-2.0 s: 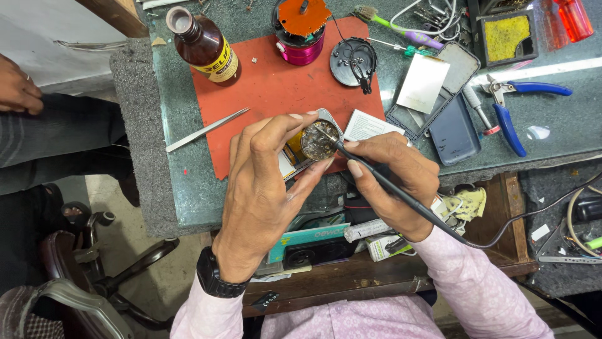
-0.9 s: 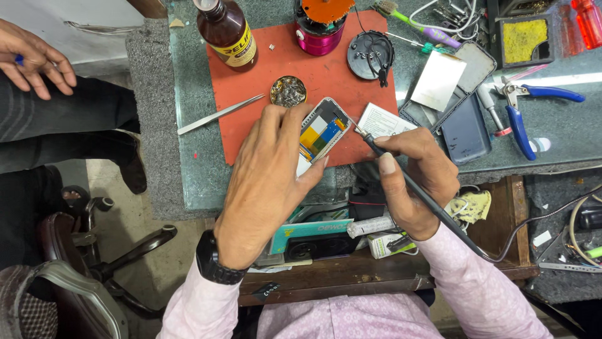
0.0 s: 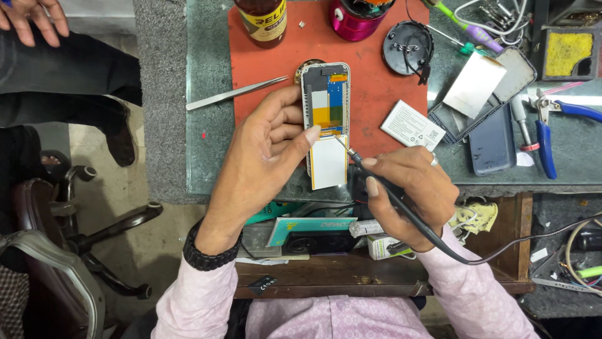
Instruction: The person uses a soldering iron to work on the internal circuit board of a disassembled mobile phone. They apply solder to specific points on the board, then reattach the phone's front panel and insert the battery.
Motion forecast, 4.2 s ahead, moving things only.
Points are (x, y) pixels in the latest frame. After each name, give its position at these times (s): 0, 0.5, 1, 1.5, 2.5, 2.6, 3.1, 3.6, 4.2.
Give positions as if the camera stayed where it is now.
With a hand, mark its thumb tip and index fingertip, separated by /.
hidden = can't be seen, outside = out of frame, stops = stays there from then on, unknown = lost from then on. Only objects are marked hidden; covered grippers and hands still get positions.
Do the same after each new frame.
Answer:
black soldering iron: (395, 201) (383, 197) (378, 196) (378, 197) stops
right hand: (370, 175)/(374, 161) (356, 175)/(362, 159) stops

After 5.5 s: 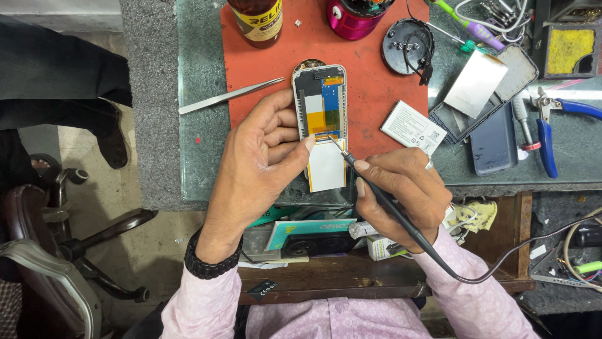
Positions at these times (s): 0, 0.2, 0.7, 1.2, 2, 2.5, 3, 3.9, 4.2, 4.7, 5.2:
black soldering iron: (387, 204) (387, 205) (399, 211) (474, 194) (429, 214) (489, 198) (439, 186) (458, 211) (453, 211) (451, 210) (460, 208)
disassembled phone with white display: (323, 128) (323, 128) (324, 127) (348, 122) stops
small round flux tin: (307, 69) (307, 69) (307, 69) (307, 69) (307, 69) (307, 69) (275, 89) (367, 178) (367, 179) (368, 181) (275, 98)
metal tweezers: (230, 94) (230, 94) (230, 94) (230, 94) (375, 184) (452, 169) (424, 168) (450, 213) (445, 211) (447, 209) (449, 202)
left hand: (316, 142)/(308, 98) (316, 142)/(309, 97) (315, 137)/(309, 87) (304, 106)/(297, 75) (353, 168)/(346, 157) (308, 113)/(310, 39) (294, 124)/(271, 45) (367, 208)/(333, 93) (367, 210)/(334, 94) (363, 208)/(331, 93) (287, 125)/(238, 45)
right hand: (356, 179)/(363, 164) (356, 178)/(364, 164) (376, 182)/(383, 169) (459, 166)/(483, 152) (368, 202)/(403, 184) (428, 168)/(452, 164) (396, 160)/(410, 150) (414, 183)/(416, 182) (410, 184)/(415, 181) (412, 184)/(415, 181) (408, 174)/(431, 176)

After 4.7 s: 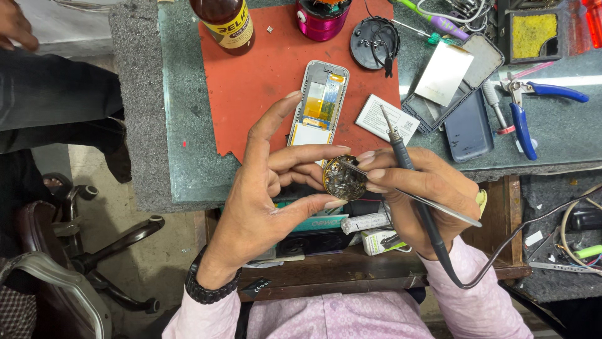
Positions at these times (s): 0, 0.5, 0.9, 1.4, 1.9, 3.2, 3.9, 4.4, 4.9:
black soldering iron: (415, 197) (423, 194) (389, 201) (403, 184) (384, 183) (377, 181) (379, 183) (386, 186) (386, 183)
small round flux tin: (345, 178) (248, 108) (242, 104) stops
metal tweezers: (412, 196) (413, 189) (377, 202) (265, 104) (269, 114) (270, 109) (273, 109) (231, 105) (213, 85)
left hand: (333, 201)/(292, 95) (259, 129)/(202, 60) (319, 176)/(333, 145) (295, 118)/(296, 108) (298, 116)/(291, 111) (297, 115)/(289, 111) (301, 117)/(293, 113) (267, 105)/(258, 96) (207, 93)/(206, 77)
right hand: (379, 176)/(377, 171) (375, 166)/(391, 165) (350, 165)/(361, 171) (376, 152)/(371, 124) (352, 159)/(366, 150) (344, 160)/(357, 153) (346, 161)/(360, 153) (357, 162)/(369, 154) (359, 158)/(371, 151)

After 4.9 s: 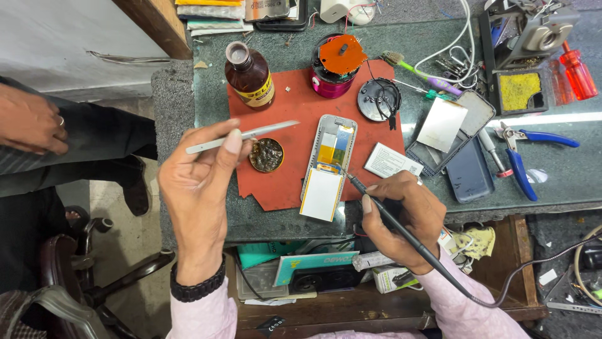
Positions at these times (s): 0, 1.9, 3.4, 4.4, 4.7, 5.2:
black soldering iron: (392, 222) hidden (394, 246) (389, 228) stops
metal tweezers: (241, 137) (257, 139) stops
white solder wire spool: hidden hidden (311, 244) (305, 196) stops
left hand: (235, 143)/(234, 129) (394, 281)/(385, 260) (331, 246)/(325, 230) (314, 202)/(306, 188) stops

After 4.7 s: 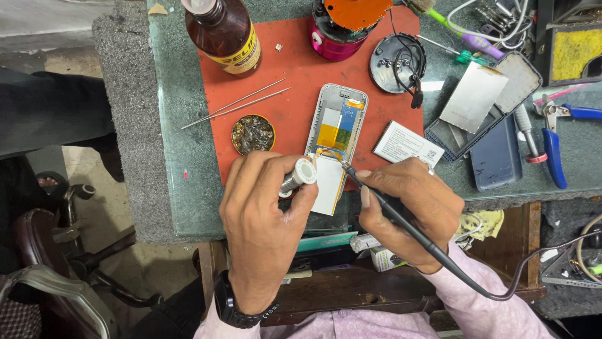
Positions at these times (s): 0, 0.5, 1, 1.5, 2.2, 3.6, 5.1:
white solder wire spool: (299, 175) (299, 175) (300, 174) (301, 174) (301, 174) (297, 174) (261, 180)
left hand: (309, 182)/(300, 167) (311, 183)/(299, 166) (311, 182)/(300, 167) (313, 184)/(302, 168) (313, 183)/(302, 166) (306, 183)/(299, 164) (285, 181)/(253, 152)

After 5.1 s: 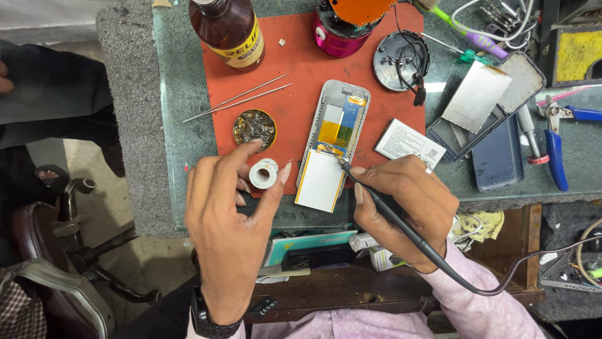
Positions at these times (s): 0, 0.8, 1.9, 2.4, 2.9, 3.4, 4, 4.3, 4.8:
black soldering iron: (393, 216) (393, 215) (397, 217) (399, 218) (401, 218) (405, 218) (403, 218) (403, 218) (411, 218)
left hand: (287, 175)/(256, 146) (335, 186)/(312, 154) (336, 189)/(315, 153) (336, 190)/(316, 152) (339, 190)/(330, 152) (341, 189)/(334, 153) stops
right hand: (359, 189)/(364, 172) (361, 187)/(364, 172) (368, 188)/(369, 173) (371, 187)/(372, 174) (370, 187)/(374, 175) (375, 185)/(378, 175) (373, 187)/(376, 177) (374, 186)/(377, 176) (383, 186)/(388, 175)

